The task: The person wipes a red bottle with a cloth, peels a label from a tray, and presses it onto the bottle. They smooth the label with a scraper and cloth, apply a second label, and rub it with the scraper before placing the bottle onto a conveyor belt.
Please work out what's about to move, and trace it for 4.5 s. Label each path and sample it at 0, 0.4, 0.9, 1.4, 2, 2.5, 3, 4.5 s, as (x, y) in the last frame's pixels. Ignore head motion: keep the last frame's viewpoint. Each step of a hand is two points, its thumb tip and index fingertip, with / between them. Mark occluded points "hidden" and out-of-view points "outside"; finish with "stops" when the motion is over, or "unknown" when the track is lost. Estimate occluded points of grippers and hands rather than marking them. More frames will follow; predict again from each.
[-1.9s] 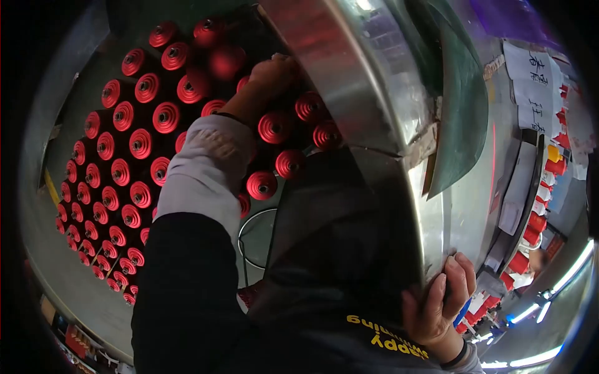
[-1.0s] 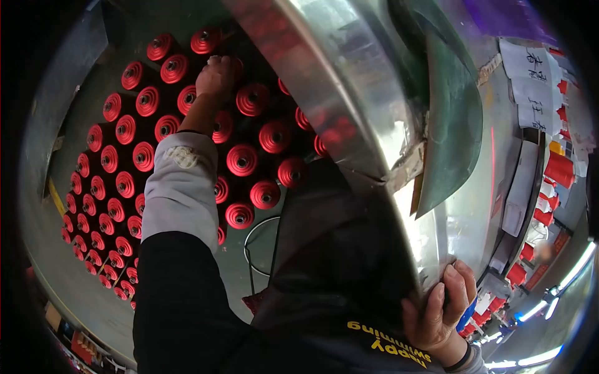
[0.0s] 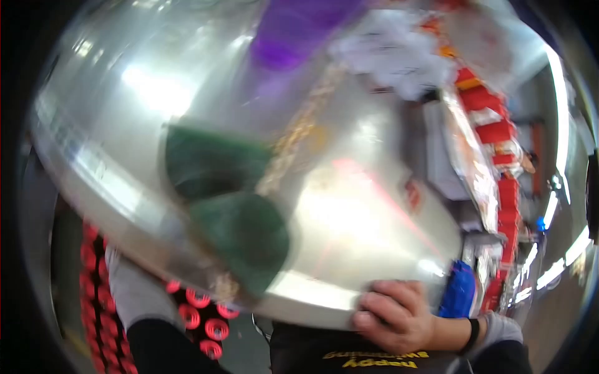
red bottle: hidden (471, 110) (471, 110) (472, 166) (453, 266) (432, 251) (437, 263) (461, 270)
left hand: (137, 188)/(131, 183) (236, 247)/(230, 233) (431, 323)/(428, 316) unknown
right hand: (366, 326)/(355, 315) (405, 350)/(405, 336) (523, 149)/(526, 139) unknown

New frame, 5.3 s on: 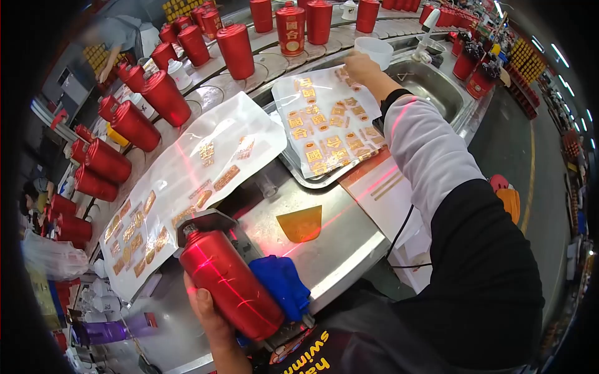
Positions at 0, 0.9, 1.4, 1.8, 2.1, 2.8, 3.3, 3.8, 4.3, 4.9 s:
red bottle: (231, 283) (230, 283) (230, 282) (230, 282) (230, 281) (234, 284) (234, 284) (234, 284) (221, 300) (240, 334)
gold character label: hidden hidden hidden (321, 81) (316, 80) (220, 191) (200, 130) (207, 184) (222, 249) (213, 287)
green scraper: hidden hidden hidden hidden hidden hidden (282, 131) (245, 150) (197, 179) (248, 276)
small gray cloth: hidden hidden hidden hidden hidden (138, 174) (167, 188) (176, 276) (178, 276) (180, 277)
small white sheet of gold labels: (328, 120) (315, 127) (319, 132) stops
left hand: (201, 290)/(198, 255) (199, 291)/(194, 257) (199, 291)/(196, 256) (198, 291)/(195, 258) (199, 291)/(195, 256) (195, 211)/(172, 180) (182, 201)/(189, 199) (188, 291)/(188, 281) (198, 292)/(185, 269) (214, 299)/(205, 282)
right hand: (350, 71)/(346, 64) (310, 80)/(305, 77) (332, 83)/(329, 76) (324, 78)/(324, 73) (316, 79)/(317, 74) (219, 175)/(216, 165) (227, 110)/(230, 115) (310, 94)/(311, 89) (224, 224)/(225, 208) (232, 308)/(215, 288)

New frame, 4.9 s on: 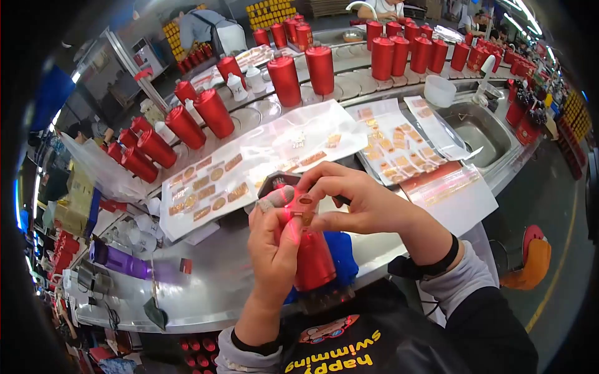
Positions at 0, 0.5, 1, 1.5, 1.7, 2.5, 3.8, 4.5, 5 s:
red bottle: (312, 252) (296, 239) (294, 235) stops
gold character label: (303, 209) (307, 225) (286, 222) (287, 219) stops
small gray cloth: (274, 199) (266, 241) hidden hidden hidden hidden hidden hidden hidden
left hand: (296, 224)/(292, 210) (322, 284)/(274, 237) (293, 236)/(266, 211) (293, 235)/(264, 210) (294, 234)/(265, 210) (284, 232)/(265, 209) (289, 233)/(265, 209) (282, 228)/(263, 207) (286, 227)/(263, 206)
right hand: (316, 226)/(310, 205) (317, 222)/(322, 212) (291, 211)/(295, 202) (290, 206)/(291, 197) stops

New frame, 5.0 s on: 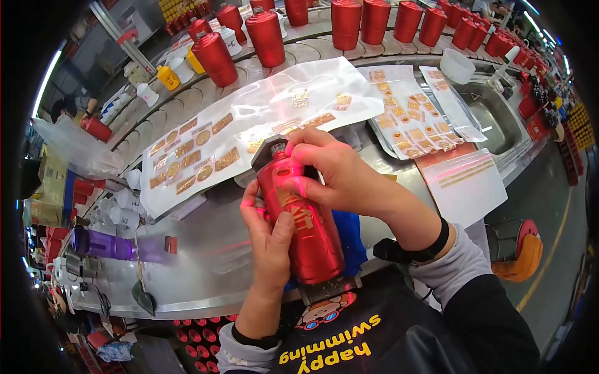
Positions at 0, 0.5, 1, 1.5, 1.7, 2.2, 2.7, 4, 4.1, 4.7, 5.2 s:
green scraper: hidden hidden (353, 199) (340, 188) (334, 179) (315, 152) (317, 175) (293, 203) (295, 201) (310, 186) (378, 154)
small gray cloth: hidden hidden (252, 193) (294, 229) (280, 206) (291, 224) (273, 169) hidden hidden (268, 238) (291, 191)
left hand: (289, 211)/(258, 180) (282, 212)/(261, 179) (281, 226)/(246, 188) (306, 246)/(309, 227) (295, 229)/(296, 205) (303, 244)/(306, 218) (283, 192)/(275, 155) (322, 272)/(274, 231) (322, 272)/(273, 231) (330, 284)/(279, 232) (314, 235)/(305, 186)
right hand: (296, 184)/(294, 168) (327, 184)/(323, 157) (332, 240)/(321, 198) (322, 227)/(309, 184) (330, 208)/(317, 165) (305, 156)/(303, 133) (314, 179)/(310, 158) (317, 228)/(313, 219) (327, 274)/(324, 265) (307, 194)/(304, 172) (373, 151)/(365, 134)

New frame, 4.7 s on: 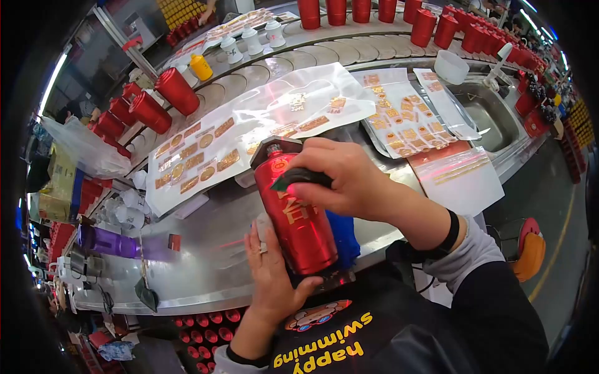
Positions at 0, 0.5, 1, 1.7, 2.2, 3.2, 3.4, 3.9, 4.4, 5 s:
gold strip label with round emblem: hidden hidden hidden hidden hidden (204, 82) (226, 79) (257, 99) (286, 249) (303, 245)
green scraper: (299, 179) (364, 150) hidden hidden hidden hidden (296, 74) hidden hidden (367, 220)
small gray cloth: (263, 229) (283, 184) (286, 218) (280, 232) (239, 182) hidden hidden hidden hidden hidden
left hand: (322, 274)/(274, 223) (305, 225)/(297, 180) (303, 253)/(299, 214) (303, 266)/(291, 229) (255, 216)/(251, 186) (175, 78)/(182, 71) (189, 98)/(192, 97) (200, 127)/(202, 118) (265, 254)/(270, 249) (276, 245)/(277, 250)
right hand: (296, 186)/(294, 166) (359, 147)/(351, 131) (339, 114)/(323, 112) (329, 129)/(333, 124) (321, 119)/(325, 112) (240, 95)/(242, 94) (253, 65)/(262, 73) (263, 86)/(264, 79) (329, 227)/(339, 216) (342, 227)/(353, 227)

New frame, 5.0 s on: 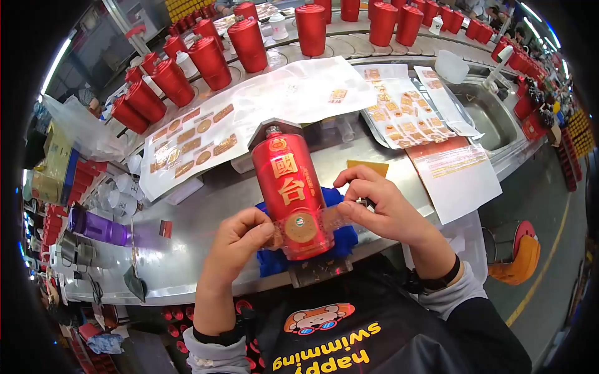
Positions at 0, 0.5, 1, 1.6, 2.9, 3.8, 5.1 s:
green scraper: (367, 203) (363, 199) (363, 199) (360, 200) (356, 199) (355, 196) hidden
left hand: (272, 226)/(272, 233) (273, 223)/(272, 231) (274, 222)/(272, 231) (275, 221)/(271, 230) (277, 221)/(271, 230) (276, 225)/(271, 231) (311, 257)/(265, 204)
right hand: (342, 209)/(352, 211) (338, 207)/(348, 205) (338, 205)/(348, 208) (338, 206)/(348, 208) (332, 206)/(345, 205) (331, 204)/(342, 204) (324, 257)/(313, 207)

